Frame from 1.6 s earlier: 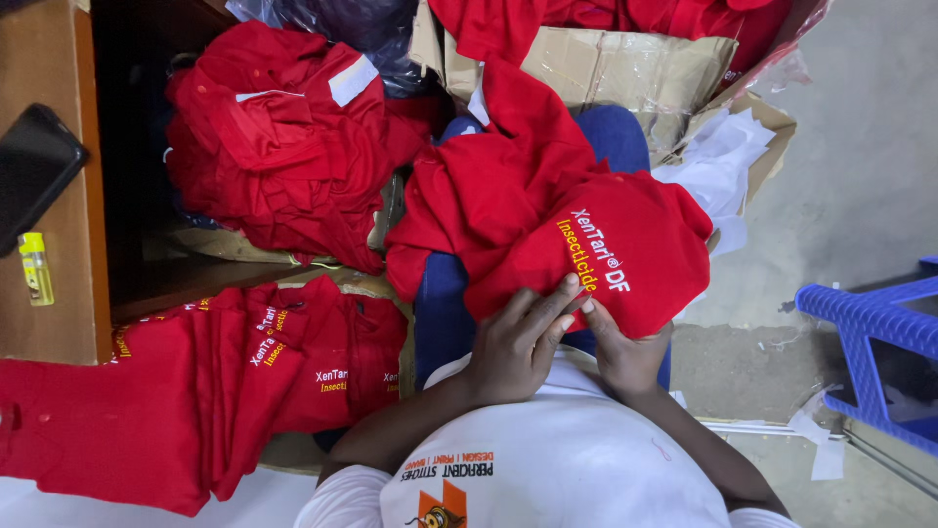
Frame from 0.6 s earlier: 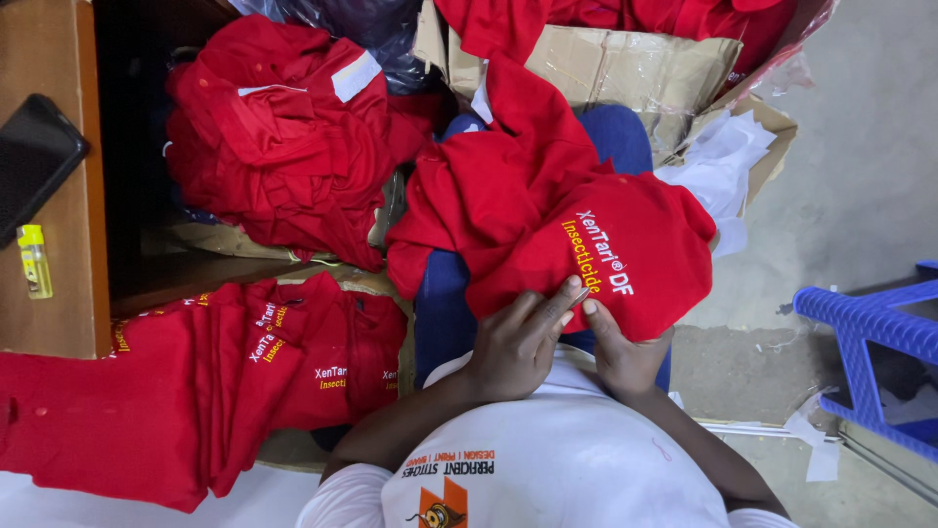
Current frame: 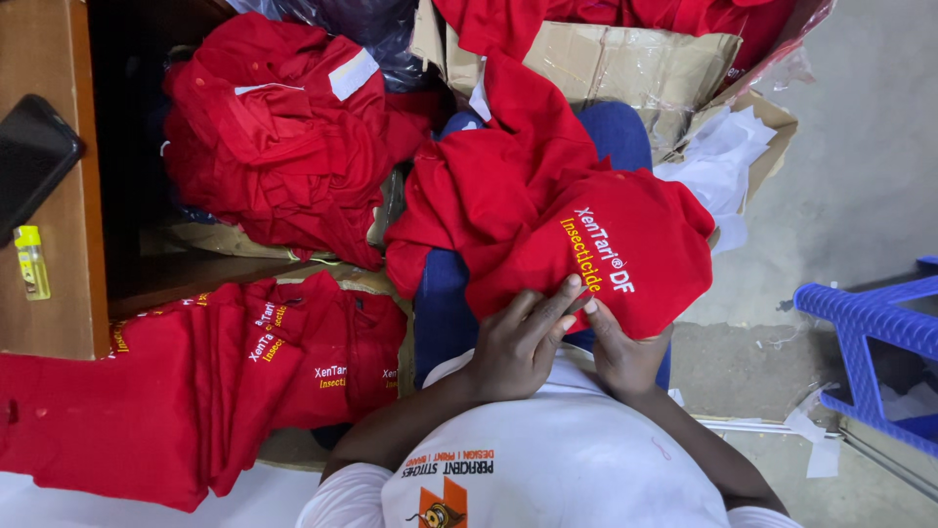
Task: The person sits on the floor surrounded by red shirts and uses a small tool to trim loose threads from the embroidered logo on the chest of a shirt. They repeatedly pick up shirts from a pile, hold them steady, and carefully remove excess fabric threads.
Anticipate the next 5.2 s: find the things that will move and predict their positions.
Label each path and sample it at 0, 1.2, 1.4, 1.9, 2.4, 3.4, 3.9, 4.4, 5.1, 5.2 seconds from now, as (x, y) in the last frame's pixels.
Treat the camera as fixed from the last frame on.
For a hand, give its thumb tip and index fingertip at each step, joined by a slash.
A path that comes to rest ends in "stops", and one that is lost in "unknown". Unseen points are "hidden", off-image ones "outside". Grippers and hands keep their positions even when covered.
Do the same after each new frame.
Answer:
right hand: (592, 311)/(631, 278) (588, 303)/(623, 263) (590, 305)/(624, 267) (590, 297)/(624, 258) (593, 297)/(626, 257) (597, 300)/(626, 262) stops

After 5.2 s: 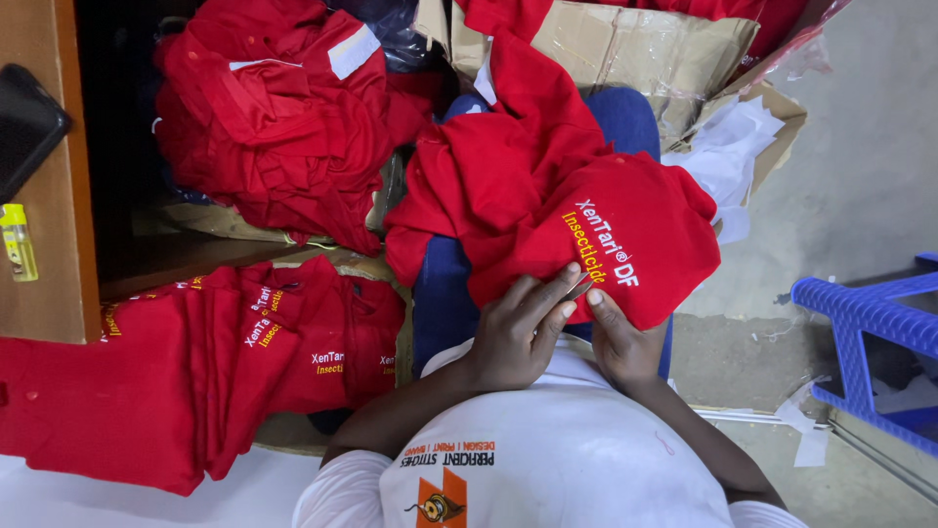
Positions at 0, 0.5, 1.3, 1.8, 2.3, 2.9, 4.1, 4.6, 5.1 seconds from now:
right hand: (593, 294)/(627, 255) (595, 291)/(630, 250) (590, 294)/(623, 258) (591, 294)/(624, 257) (590, 298)/(621, 257) (584, 301)/(619, 261) (577, 306)/(602, 274) (584, 305)/(611, 276) (604, 303)/(613, 273)

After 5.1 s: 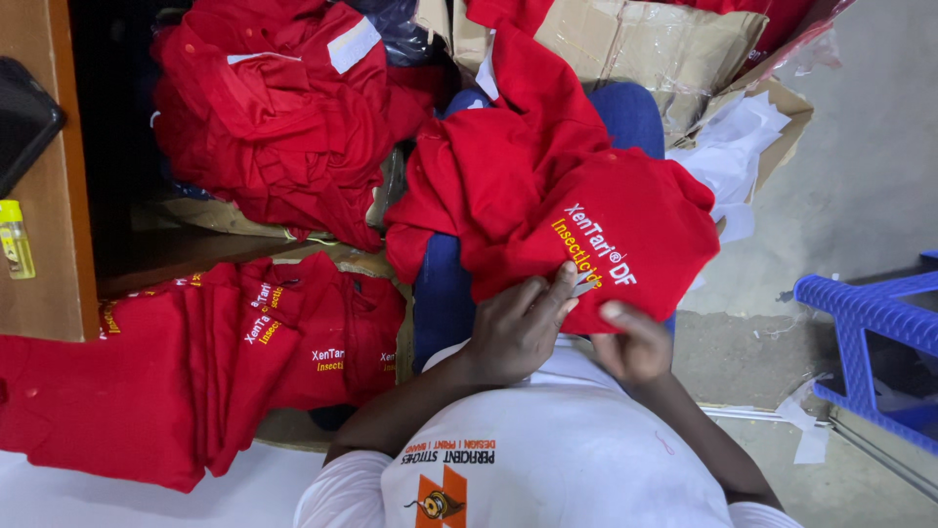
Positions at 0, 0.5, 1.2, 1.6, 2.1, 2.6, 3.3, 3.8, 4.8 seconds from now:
right hand: (606, 303)/(616, 272) (622, 299)/(628, 244) (620, 299)/(632, 249) (611, 304)/(621, 253) (608, 306)/(621, 258) (611, 308)/(627, 259) (613, 327)/(617, 270) (615, 327)/(625, 271) (613, 330)/(619, 278)

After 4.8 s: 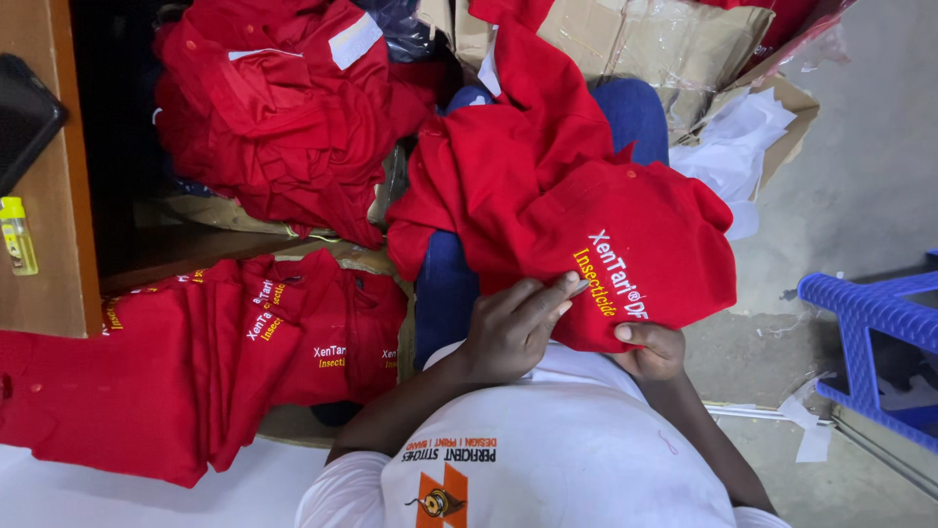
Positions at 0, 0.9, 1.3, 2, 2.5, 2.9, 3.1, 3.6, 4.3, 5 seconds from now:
red polo shirt with embroidered logo: (563, 205) (564, 207) (566, 207) (558, 208) (553, 189) (579, 164) (577, 169) (610, 183) (661, 242) (661, 242)
small metal thread snips: (572, 293) (567, 296) (568, 288) hidden hidden (566, 229) (563, 216) outside (509, 39) (458, 168)
red polo shirt with embroidered logo: (510, 9) (510, 9) (510, 9) (510, 9) (510, 9) (510, 9) (510, 9) outside (642, 136) (577, 206)
loose orange thread: hidden hidden hidden hidden hidden hidden hidden outside (532, 339) hidden
left hand: (562, 305)/(579, 281) (564, 312)/(575, 278) (560, 304)/(573, 270) (520, 220)/(532, 192) (587, 316)/(616, 325) (603, 232)/(594, 206) (567, 208)/(574, 207) outside (506, 359)/(505, 346) (508, 185)/(493, 148)
right hand: (615, 327)/(621, 274) (615, 340)/(617, 283) (619, 347)/(619, 282) (613, 307)/(604, 252) (600, 308)/(591, 306) (583, 279)/(585, 231) (577, 285)/(582, 240) (654, 243)/(640, 227) (596, 84)/(593, 58) (669, 249)/(665, 236)

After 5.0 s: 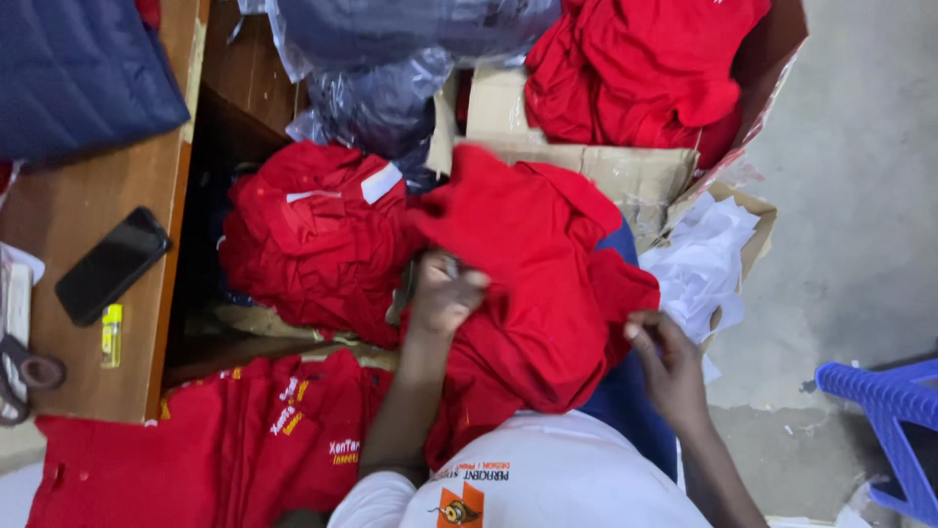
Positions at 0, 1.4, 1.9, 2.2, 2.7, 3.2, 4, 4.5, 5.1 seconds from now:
small metal thread snips: (451, 270) (450, 302) (264, 359) (430, 384) (428, 382) (432, 412) (498, 380) (532, 438) (494, 412)
loose orange thread: hidden (448, 416) (448, 416) (448, 416) (433, 434) (475, 414) (567, 368) (572, 371) (577, 373)
left hand: (492, 282)/(478, 254) (485, 312)/(475, 307) (307, 346)/(302, 349) (445, 405)/(433, 407) (449, 398)/(446, 403) (476, 419)/(472, 417) (515, 403)/(509, 412) (557, 457)/(572, 449) (525, 431)/(526, 441)
right hand: (628, 329)/(626, 318) (521, 351)/(518, 333) (547, 415)/(535, 410) (562, 421)/(552, 419) (502, 410)/(516, 411) (464, 392)/(445, 402) (703, 330)/(692, 346) (489, 403)/(490, 410) (681, 321)/(697, 330)

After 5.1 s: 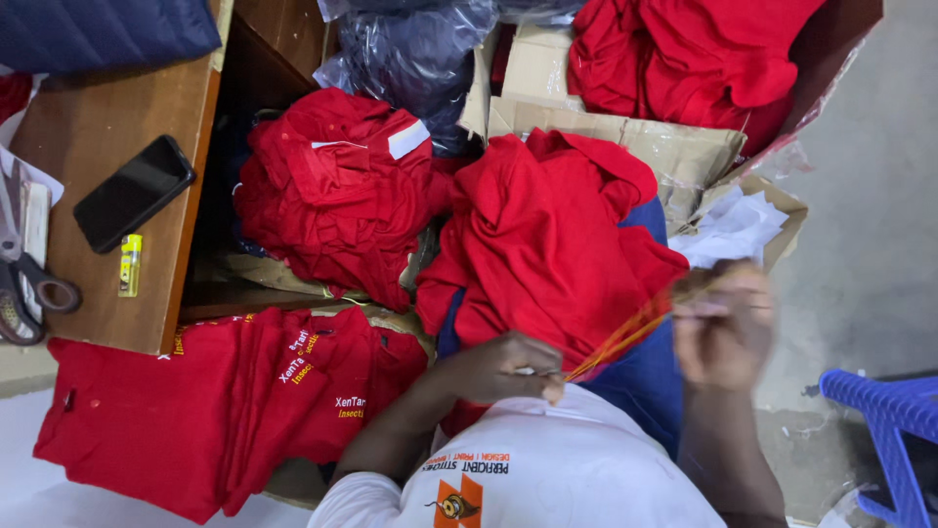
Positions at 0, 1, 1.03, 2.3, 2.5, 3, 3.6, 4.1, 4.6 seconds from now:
small metal thread snips: (528, 371) (504, 335) (501, 327) (549, 279) (552, 269) (488, 218) (591, 399) (530, 319) (588, 380)
red polo shirt with embroidered logo: (545, 252) (544, 249) (544, 249) (544, 249) (544, 249) (545, 267) (556, 271) (585, 294) (594, 289)
loose orange thread: (623, 337) (542, 339) (530, 337) hidden hidden hidden hidden hidden hidden
left hand: (559, 391)/(557, 403) (542, 327)/(547, 332) (540, 324)/(544, 329) (571, 288)/(579, 281) (577, 276)/(582, 272) (522, 214)/(502, 195) (609, 413)/(619, 411) (574, 347)/(572, 311) (602, 386)/(609, 386)
right hand: (731, 297)/(748, 308) (542, 349)/(541, 356) (546, 358)/(547, 369) (713, 370)/(711, 377) (689, 335)/(687, 336) (746, 294)/(757, 292) (604, 274)/(567, 275) (627, 359)/(621, 337) (614, 326)/(630, 288)

